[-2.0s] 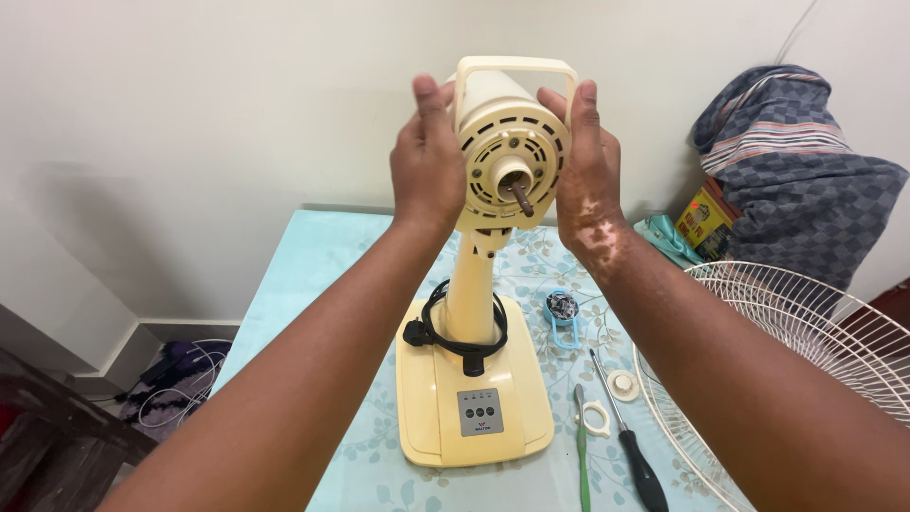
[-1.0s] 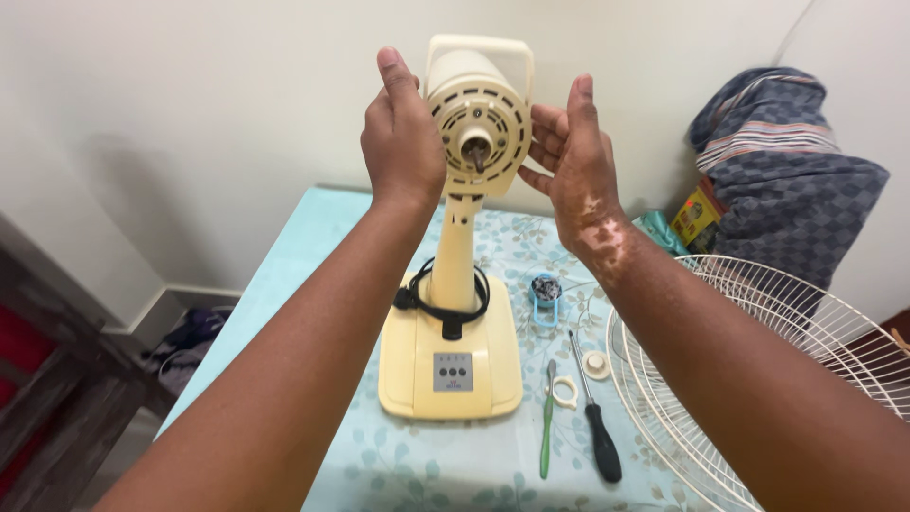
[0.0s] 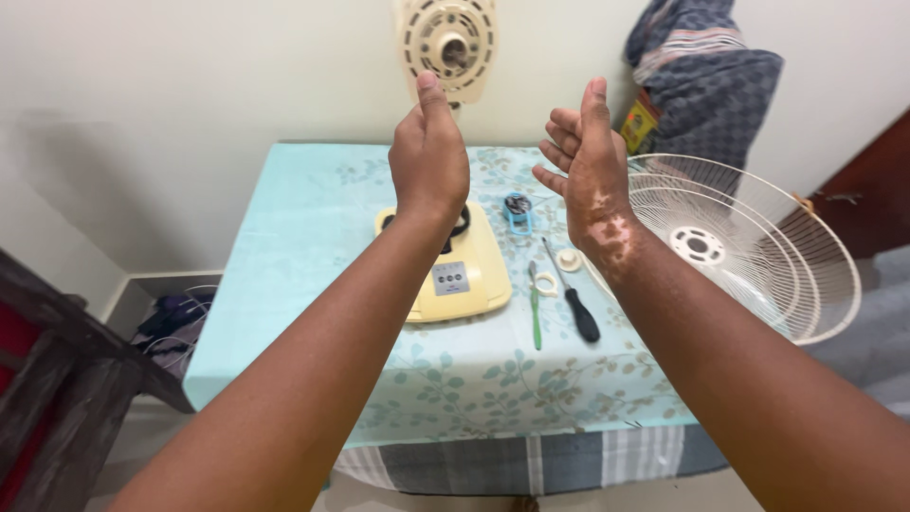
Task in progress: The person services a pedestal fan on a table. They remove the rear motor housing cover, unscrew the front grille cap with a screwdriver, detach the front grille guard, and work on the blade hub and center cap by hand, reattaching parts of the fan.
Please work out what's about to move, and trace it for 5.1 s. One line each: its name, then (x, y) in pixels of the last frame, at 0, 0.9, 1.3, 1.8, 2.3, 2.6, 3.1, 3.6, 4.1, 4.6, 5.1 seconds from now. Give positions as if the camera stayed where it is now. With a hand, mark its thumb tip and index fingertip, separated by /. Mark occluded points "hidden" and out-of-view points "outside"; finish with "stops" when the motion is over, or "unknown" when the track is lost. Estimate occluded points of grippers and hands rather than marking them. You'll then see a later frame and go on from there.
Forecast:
cream wire rear fan grille with slotted hub: (697, 246) (697, 246) (697, 246) (697, 246) (702, 243) (697, 245) (700, 235) (706, 223) (701, 197) (617, 114) (503, 61)
left hand: (427, 76)/(450, 146) (682, 115)/(672, 171) (701, 152)/(687, 198) (694, 160)/(674, 175) (667, 154)/(644, 161) (661, 159)/(644, 148) (647, 135)/(623, 127) (596, 148)/(583, 142) (551, 121)/(548, 110) (421, 48)/(390, 44) (273, 61)/(178, 70)
right hand: (601, 90)/(560, 119) (843, 154)/(781, 178) (843, 189)/(791, 213) (833, 237)/(869, 237) (828, 275)/(844, 296) (830, 297)/(844, 306) (844, 284)/(845, 289) (883, 262)/(891, 243) (902, 239)/(903, 209) (873, 113)/(872, 99) (723, 58)/(726, 38)

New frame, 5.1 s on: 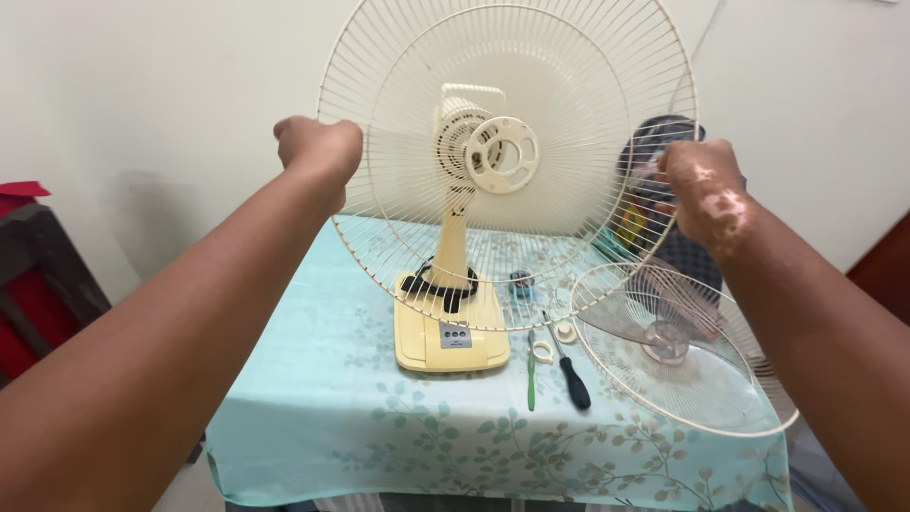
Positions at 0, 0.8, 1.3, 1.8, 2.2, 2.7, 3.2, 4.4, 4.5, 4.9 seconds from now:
cream wire rear fan grille with slotted hub: (502, 155) (470, 168) (464, 166) (470, 163) (472, 158) (467, 148) stops
left hand: (348, 142)/(284, 143) (338, 193)/(286, 206) (342, 197)/(299, 208) (346, 196)/(311, 205) (351, 187)/(311, 197) (353, 177)/(315, 187) (358, 173)/(322, 185) (357, 173)/(322, 184) (359, 173)/(320, 183) (369, 170)/(325, 178)
right hand: (655, 163)/(661, 151) (612, 160)/(620, 126) (607, 159)/(613, 133) (617, 151)/(624, 124) (614, 142)/(621, 117) (604, 133)/(611, 108) (599, 125)/(605, 101) (615, 99)/(602, 103) (614, 99)/(602, 105) (614, 104)/(598, 120)

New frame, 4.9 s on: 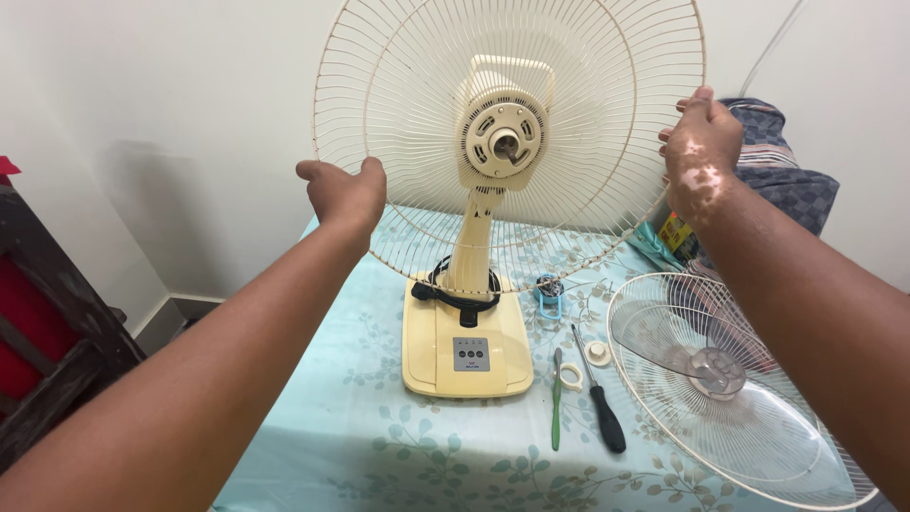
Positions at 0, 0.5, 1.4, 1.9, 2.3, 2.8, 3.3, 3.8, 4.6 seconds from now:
left hand: (375, 170)/(322, 177) (466, 133)/(468, 169) (497, 119)/(510, 145) (501, 147)/(518, 170) (504, 217)/(517, 239) (551, 303)/(555, 316) (580, 342)/(583, 344) (578, 354)/(577, 359) (580, 347)/(576, 351)
right hand: (705, 92)/(677, 112) (577, 123)/(560, 154) (503, 142)/(506, 162) (514, 164)/(487, 198) (511, 230)/(498, 264) (554, 305)/(545, 333) (589, 371)/(587, 383) (583, 375)/(590, 377) (595, 372)/(594, 372)

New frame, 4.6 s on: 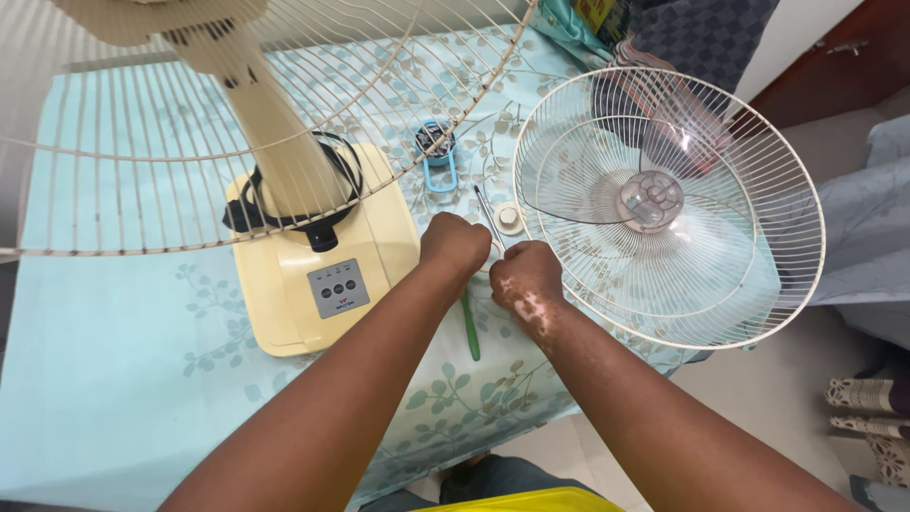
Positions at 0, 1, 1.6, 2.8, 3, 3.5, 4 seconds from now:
cream plastic ring lock nut: hidden (298, 247) outside outside outside outside outside
left hand: (475, 240)/(473, 242) (288, 250)/(271, 211) outside outside outside outside outside
right hand: (500, 269)/(498, 267) (329, 243)/(352, 221) outside outside outside (90, 4)/outside outside

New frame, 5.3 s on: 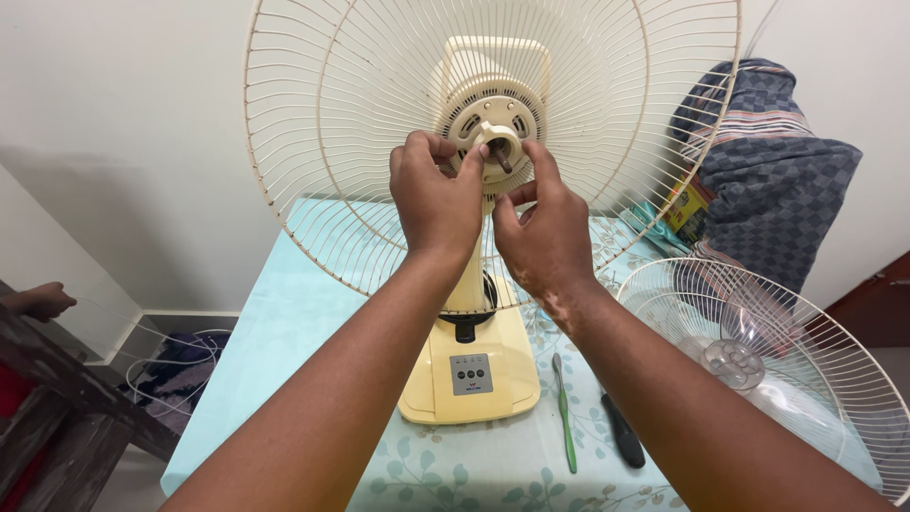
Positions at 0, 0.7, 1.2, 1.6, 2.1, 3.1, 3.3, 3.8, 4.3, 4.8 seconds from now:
right hand: (501, 200)/(526, 139) (501, 184)/(515, 126) (500, 198)/(517, 155) (500, 192)/(512, 168) (490, 210)/(492, 183) (500, 181)/(521, 131) (494, 195)/(517, 148) (499, 190)/(501, 183) (489, 200)/(486, 190) (507, 187)/(523, 140)

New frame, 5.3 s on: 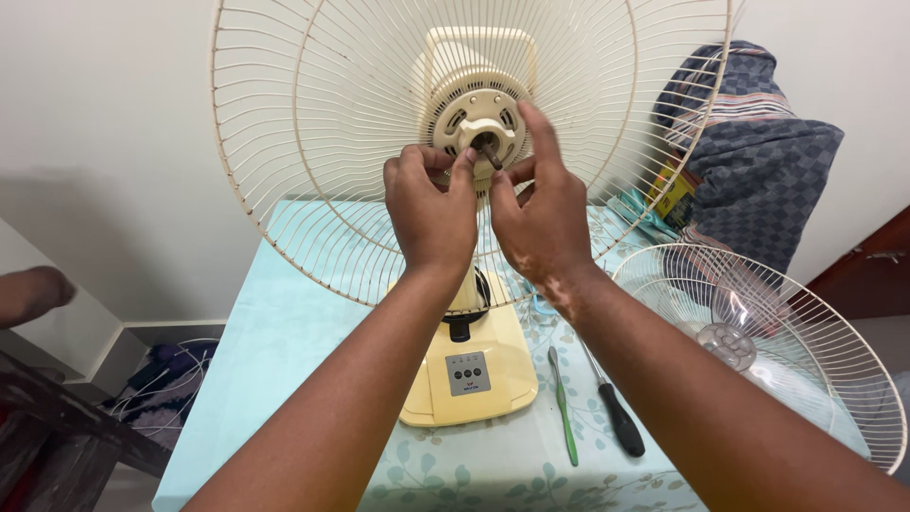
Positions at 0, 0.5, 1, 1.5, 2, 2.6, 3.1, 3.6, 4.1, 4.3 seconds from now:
left hand: (469, 151)/(447, 164) (471, 151)/(451, 164) (467, 159)/(456, 159) (468, 155)/(450, 162) (469, 155)/(453, 165) (469, 156)/(463, 178) (465, 148)/(461, 150) (468, 150)/(451, 156) (462, 146)/(457, 143) (467, 154)/(463, 152)
right hand: (499, 176)/(520, 118) (489, 198)/(508, 152) (492, 184)/(506, 109) (498, 185)/(514, 143) (491, 193)/(511, 136) (504, 164)/(497, 111) (502, 174)/(512, 123) (503, 174)/(515, 117) (500, 182)/(515, 135) (507, 174)/(512, 116)

